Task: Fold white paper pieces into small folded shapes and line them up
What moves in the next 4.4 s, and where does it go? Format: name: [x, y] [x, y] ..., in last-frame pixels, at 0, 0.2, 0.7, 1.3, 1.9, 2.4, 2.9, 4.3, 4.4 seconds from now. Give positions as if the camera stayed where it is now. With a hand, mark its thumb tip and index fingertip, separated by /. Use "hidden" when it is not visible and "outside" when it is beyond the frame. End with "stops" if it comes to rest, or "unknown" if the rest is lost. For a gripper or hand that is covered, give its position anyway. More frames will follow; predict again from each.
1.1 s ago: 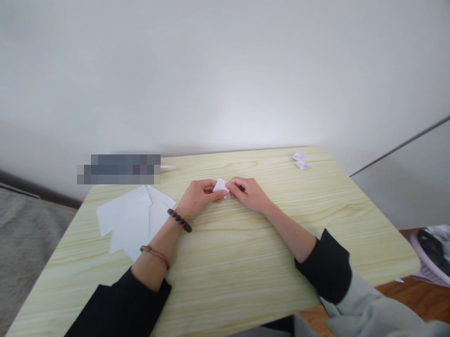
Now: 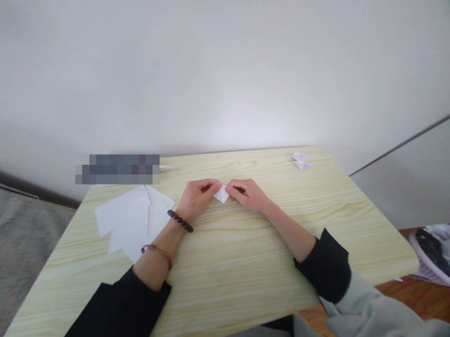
small folded white paper: [222, 194] [223, 196] [223, 185] [223, 188] [224, 192] [221, 184] [222, 182] [220, 193] [221, 191]
left hand: [223, 184]/[224, 189] [226, 186]/[224, 189] [230, 191]/[228, 186] [224, 184]/[222, 198] [230, 194]/[227, 198] [227, 186]/[223, 192] [228, 190]/[224, 192] [223, 183]/[221, 187] [222, 183]/[221, 179]

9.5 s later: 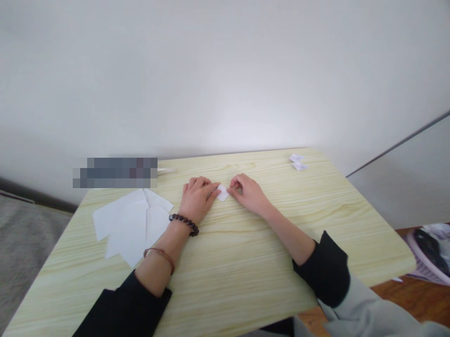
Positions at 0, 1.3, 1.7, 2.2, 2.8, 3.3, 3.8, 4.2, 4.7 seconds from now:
left hand: [219, 191]/[220, 186] [220, 188]/[218, 187] [222, 188]/[220, 186] [222, 186]/[220, 186] [221, 186]/[221, 192] [223, 186]/[222, 186] [220, 185]/[219, 196] [223, 189]/[223, 192] [222, 188]/[222, 191]
right hand: [229, 189]/[231, 189] [224, 190]/[227, 193] [226, 189]/[228, 194] [227, 189]/[230, 196] [225, 194]/[227, 200] [228, 191]/[229, 196] [229, 189]/[232, 195] [227, 192]/[228, 198] [227, 197]/[228, 201]

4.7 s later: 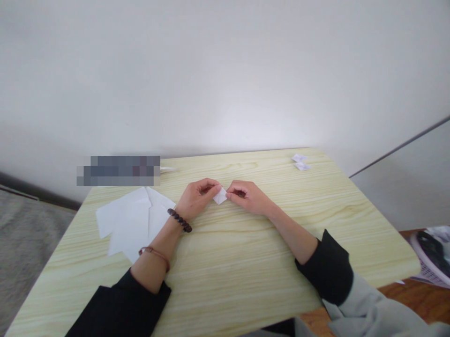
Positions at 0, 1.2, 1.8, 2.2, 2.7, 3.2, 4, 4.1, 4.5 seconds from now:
small folded white paper: [220, 196] [222, 185] [221, 184] [223, 184] [221, 185] [222, 184] [219, 192] [220, 192] [220, 196]
right hand: [227, 196]/[229, 200] [229, 188]/[230, 194] [230, 186]/[231, 191] [231, 184]/[231, 191] [231, 186]/[229, 191] [230, 186]/[228, 191] [228, 194]/[227, 198] stops

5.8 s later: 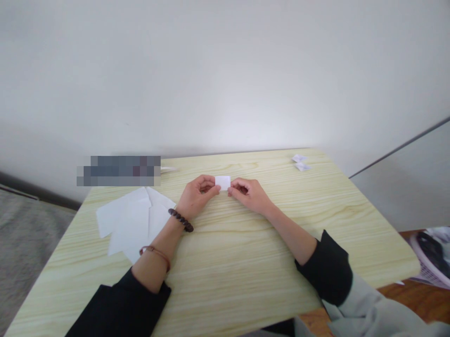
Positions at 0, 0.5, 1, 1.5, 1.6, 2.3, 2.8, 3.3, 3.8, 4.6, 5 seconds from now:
left hand: [222, 187]/[218, 184] [220, 185]/[220, 185] [223, 187]/[222, 186] [222, 189]/[223, 189] [222, 188]/[221, 188] [216, 191]/[219, 190] [219, 189]/[218, 192] [220, 190]/[216, 194] [221, 191]/[216, 196] [220, 190]/[219, 184] [219, 189]/[220, 186]
right hand: [229, 190]/[231, 195] [228, 192]/[233, 195] [228, 192]/[228, 187] [227, 190]/[229, 195] [228, 188]/[228, 189] [227, 192]/[225, 189] [228, 187]/[228, 190] [226, 187]/[231, 193] [227, 187]/[231, 191] [227, 189]/[229, 188] [227, 188]/[227, 187]

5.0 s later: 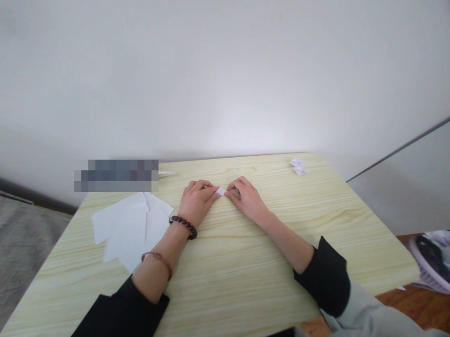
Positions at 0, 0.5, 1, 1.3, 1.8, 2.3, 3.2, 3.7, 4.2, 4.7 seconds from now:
small folded white paper: [221, 192] [221, 192] [219, 190] [222, 189] [224, 192] [221, 197] [221, 203] [221, 194] [223, 190] [224, 191]
left hand: [218, 194]/[219, 191] [218, 195]/[218, 188] [219, 192]/[217, 194] [220, 190]/[217, 199] [222, 191]/[216, 207] [225, 199]/[219, 211] [224, 197]/[220, 208] [221, 189]/[220, 198] [222, 189]/[216, 207] [225, 198]/[218, 214]
right hand: [226, 193]/[226, 191] [226, 194]/[226, 193] [224, 193]/[226, 200] [226, 192]/[227, 200] [226, 196]/[230, 206] [225, 204]/[227, 210] [225, 204]/[225, 212] [226, 196]/[228, 205] [227, 193]/[231, 207] [229, 191]/[232, 202]

